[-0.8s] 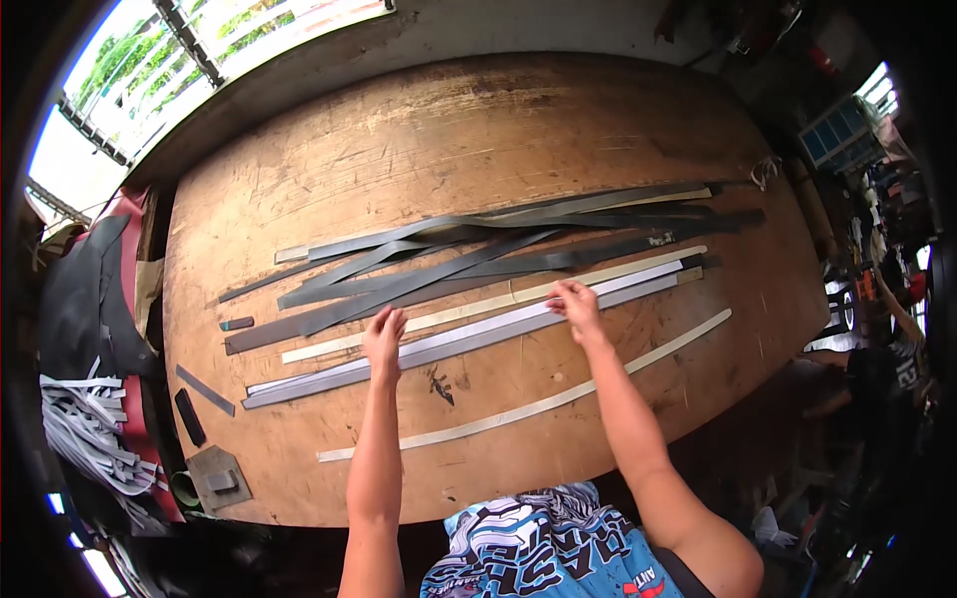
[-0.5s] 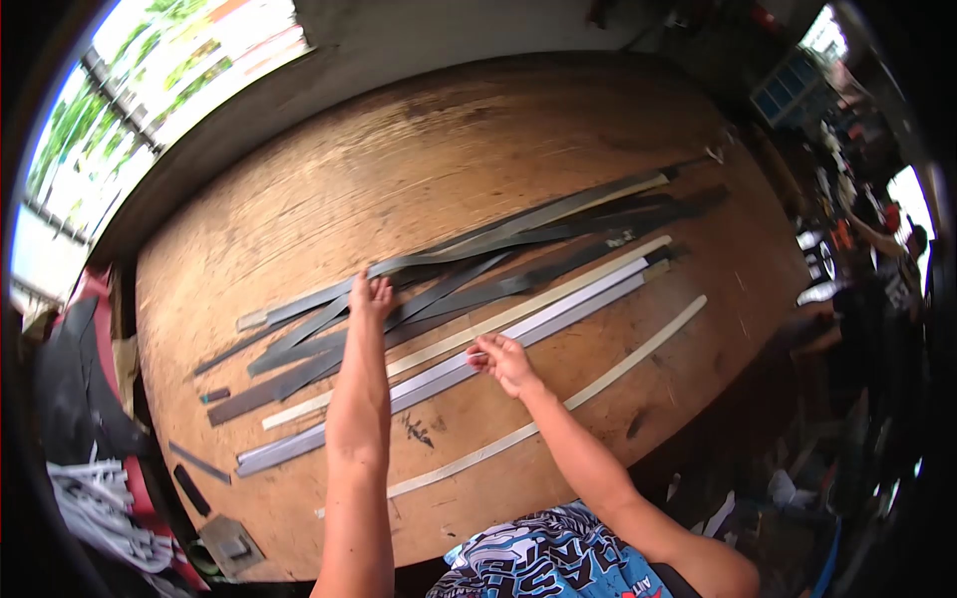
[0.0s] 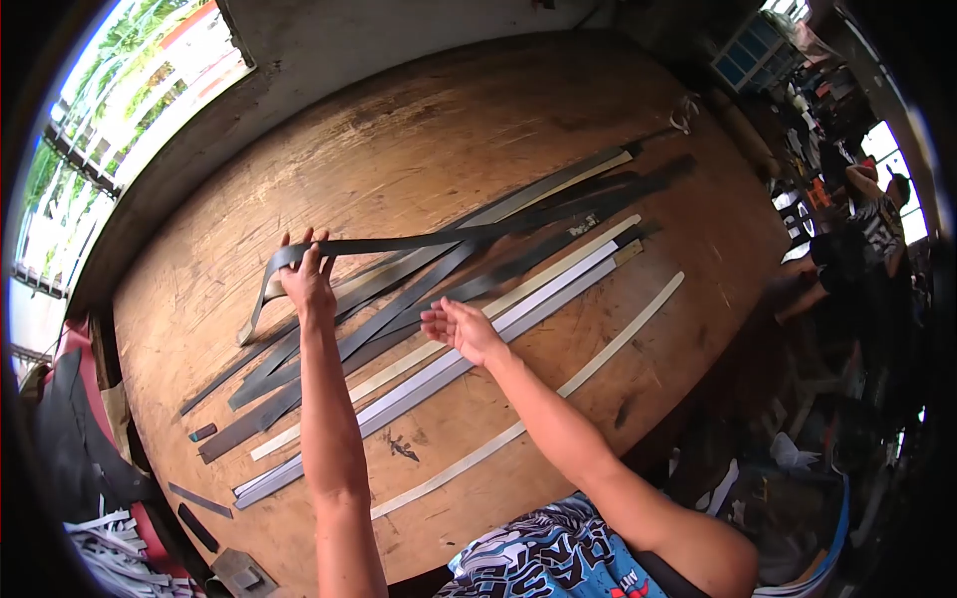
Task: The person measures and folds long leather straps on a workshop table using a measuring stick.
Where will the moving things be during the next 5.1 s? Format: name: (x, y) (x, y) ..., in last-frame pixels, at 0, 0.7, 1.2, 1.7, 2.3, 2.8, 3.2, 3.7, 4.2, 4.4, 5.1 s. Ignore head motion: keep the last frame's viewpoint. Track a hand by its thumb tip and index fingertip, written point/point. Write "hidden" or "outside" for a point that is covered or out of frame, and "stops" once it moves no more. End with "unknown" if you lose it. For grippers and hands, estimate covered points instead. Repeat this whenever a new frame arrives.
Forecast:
long black leather strap: (456, 235) (428, 257) (433, 244) (470, 270) (484, 490) (489, 474) (475, 471) (506, 455) (517, 445) (520, 437) (510, 440)
left hand: (313, 244)/(289, 233) (310, 276)/(308, 257) (217, 273)/(227, 235) (207, 465)/(197, 434) (302, 586)/(288, 577) (324, 575)/(328, 574) (328, 576)/(324, 577) (301, 569)/(297, 568) (291, 565)/(294, 559) (287, 567)/(293, 561) (326, 557)/(333, 557)
right hand: (441, 301)/(432, 308) (288, 302)/(282, 282) (400, 257)/(379, 272) (630, 169)/(623, 158) (728, 293)/(716, 283) (715, 286)/(708, 294) (706, 290)/(699, 291) (698, 324)/(690, 322) (702, 338)/(695, 336) (708, 332)/(702, 331) (714, 305)/(713, 310)

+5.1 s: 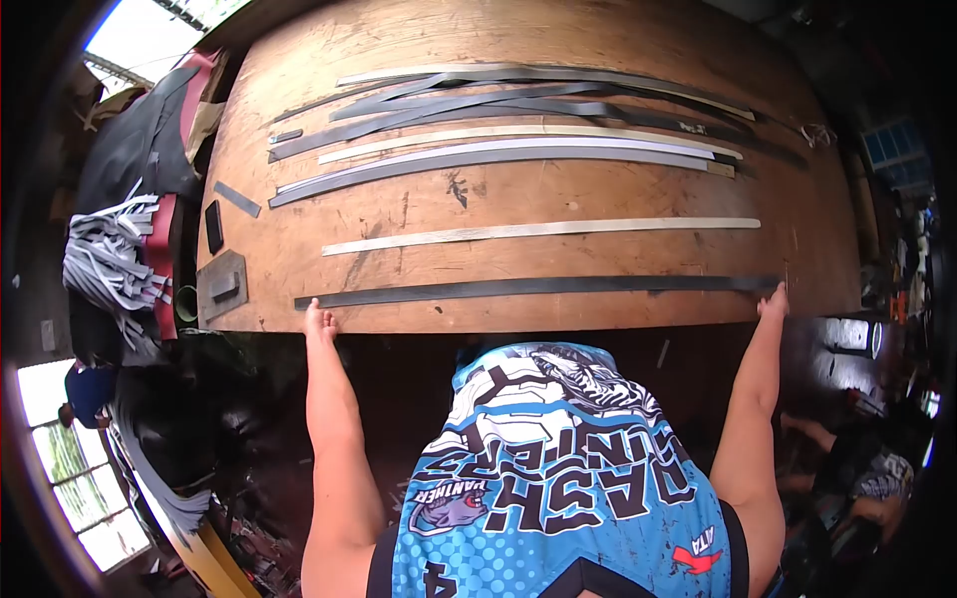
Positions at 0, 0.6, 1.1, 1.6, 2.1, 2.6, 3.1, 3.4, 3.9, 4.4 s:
long cream and pale lavender strap: (546, 229) (546, 229) (519, 230) (437, 107) (663, 290) (575, 320) (543, 306) (460, 311) (380, 312) (373, 308)
left hand: (312, 294)/(317, 299) (334, 261)/(314, 261) (334, 245)/(325, 236) (490, 169)/(486, 134) (269, 281)/(277, 255) (300, 325)/(293, 332) (333, 310)/(327, 313) (335, 323)/(333, 317) (304, 325)/(302, 313) (304, 309)/(302, 300)
right hand: (780, 277)/(776, 287) (572, 257)/(572, 257) (429, 288)/(440, 249) outside unknown

